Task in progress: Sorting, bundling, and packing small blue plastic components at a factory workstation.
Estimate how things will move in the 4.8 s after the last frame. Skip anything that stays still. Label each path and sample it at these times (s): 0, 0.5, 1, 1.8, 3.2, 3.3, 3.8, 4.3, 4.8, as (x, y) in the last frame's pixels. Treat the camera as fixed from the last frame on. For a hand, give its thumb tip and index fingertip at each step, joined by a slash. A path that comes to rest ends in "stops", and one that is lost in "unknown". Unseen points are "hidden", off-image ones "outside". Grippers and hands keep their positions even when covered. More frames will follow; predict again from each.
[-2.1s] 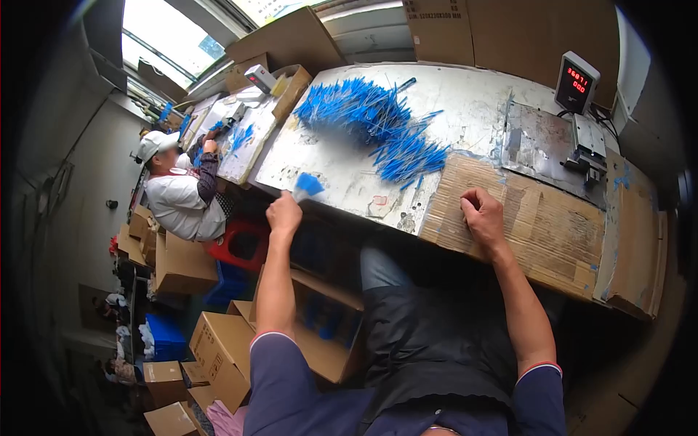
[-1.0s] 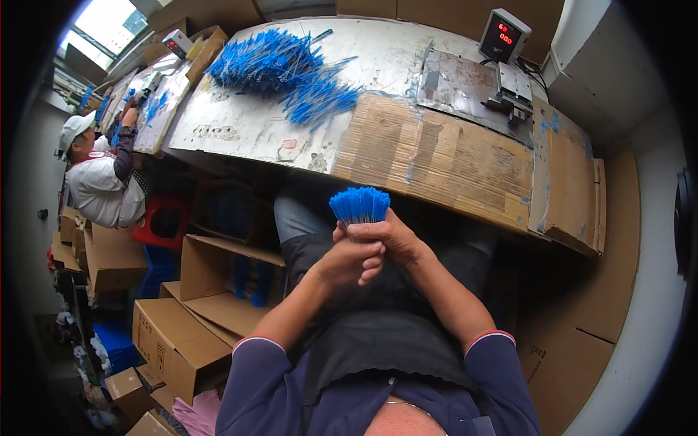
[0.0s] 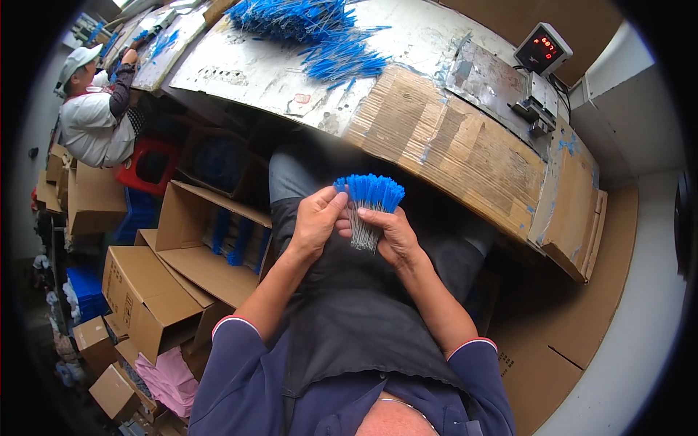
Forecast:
left hand: (345, 193)/(352, 197) (346, 193)/(353, 188) (353, 196)/(352, 190) (353, 194)/(351, 185) (353, 200)/(352, 196) (356, 205)/(356, 199) stops
right hand: (360, 210)/(350, 198) (364, 206)/(356, 192) (366, 209)/(361, 190) (368, 212)/(360, 196) (358, 214)/(357, 199) (361, 214)/(360, 199) stops

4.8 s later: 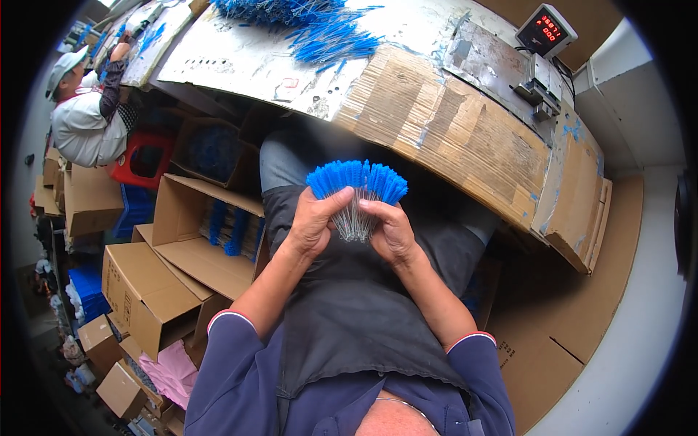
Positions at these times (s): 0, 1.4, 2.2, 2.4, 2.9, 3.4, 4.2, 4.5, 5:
bundle of blue-tipped wire components: (357, 193) (356, 195) (358, 190) (360, 189) (355, 193) (356, 212) (350, 232) (308, 192) (348, 209)
left hand: (350, 191)/(348, 176) (351, 190)/(349, 176) (357, 193)/(353, 175) (354, 192)/(351, 174) (345, 189)/(344, 171) (359, 214)/(361, 202) (370, 247)/(374, 229) (331, 191)/(326, 179) (372, 223)/(372, 213)
right hand: (362, 205)/(355, 182) (365, 212)/(350, 187) (367, 195)/(358, 181) (367, 195)/(363, 182) (368, 204)/(357, 186) (349, 232)/(342, 204) (338, 267)/(334, 253) (383, 206)/(345, 215) (407, 193)/(375, 184)

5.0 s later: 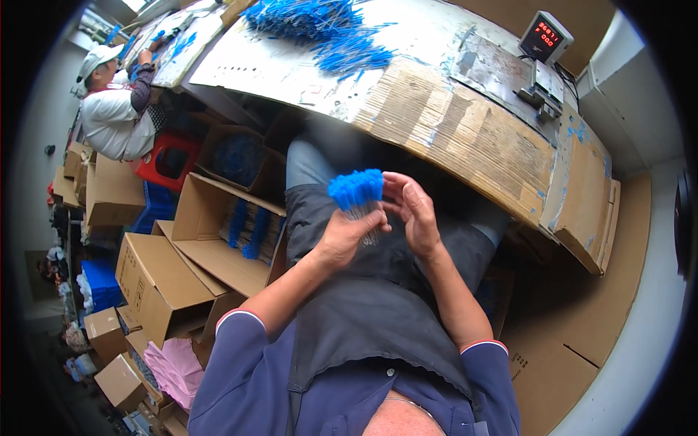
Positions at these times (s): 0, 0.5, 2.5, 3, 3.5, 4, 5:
bundle of blue-tipped wire components: (359, 199) (377, 234) hidden hidden (323, 162) (274, 221) hidden
left hand: (381, 213)/(381, 206) (397, 253)/(394, 257) (355, 196)/(344, 173) (339, 172)/(327, 151) (317, 174)/(306, 152) (281, 226)/(269, 220) (317, 215)/(302, 200)
right hand: (412, 182)/(384, 178) (356, 218)/(347, 215) (354, 153)/(370, 166) (337, 132)/(350, 143) (309, 133)/(323, 130) (272, 185)/(271, 172) (282, 189)/(292, 189)

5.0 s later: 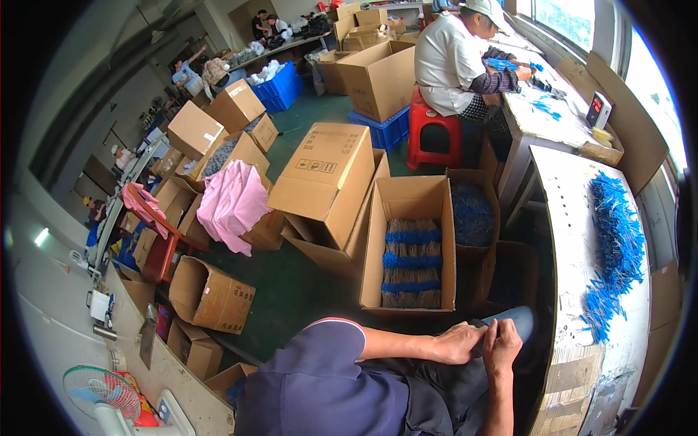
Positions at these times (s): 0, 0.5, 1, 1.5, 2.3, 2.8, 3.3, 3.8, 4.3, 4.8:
bundle of blue-tipped wire components: hidden hidden (487, 322) (381, 294) (381, 279) (380, 275) (399, 282) (402, 283) (415, 273) (460, 297)
left hand: (477, 352)/(486, 335) (476, 347)/(485, 335) (485, 338)/(485, 321) (392, 295)/(389, 299) (392, 279)/(389, 284) (391, 274)/(389, 276) (409, 282)/(405, 287) (412, 283)/(409, 287) (426, 279)/(420, 282) (464, 308)/(463, 295)
right hand: (497, 322)/(499, 330) (497, 322)/(502, 331) (519, 321)/(524, 314) (555, 293)/(563, 287) (556, 272)/(562, 267) (554, 271)/(562, 265) (555, 272)/(563, 264) (556, 272)/(563, 264) (560, 273)/(566, 270) (557, 268)/(564, 262)

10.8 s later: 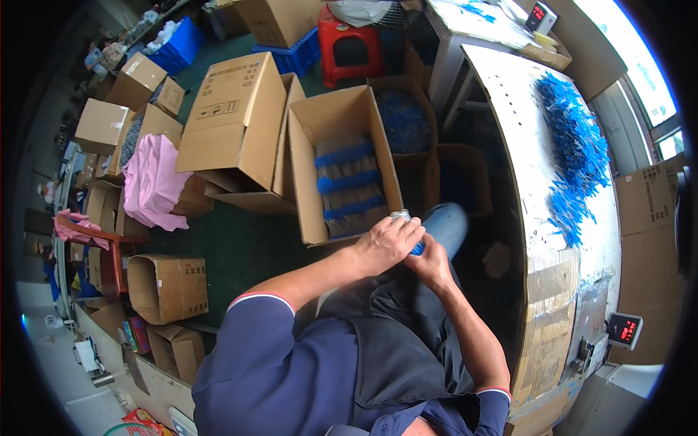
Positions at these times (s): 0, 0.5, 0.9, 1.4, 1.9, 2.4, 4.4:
bundle of blue-tipped wire components: (410, 233) (412, 229) (416, 229) (415, 227) (377, 217) (360, 225) (335, 187)
left hand: (408, 242)/(416, 232) (419, 239)/(424, 238) (426, 236)/(429, 237) (422, 234)/(417, 226) (384, 210)/(389, 222) (366, 214)/(370, 224) (358, 177)/(344, 178)
right hand: (410, 253)/(417, 239) (403, 253)/(421, 224) (407, 257)/(430, 221) (403, 258)/(421, 227) (440, 235)/(448, 214) (493, 166)/(500, 149) (506, 122)/(495, 103)

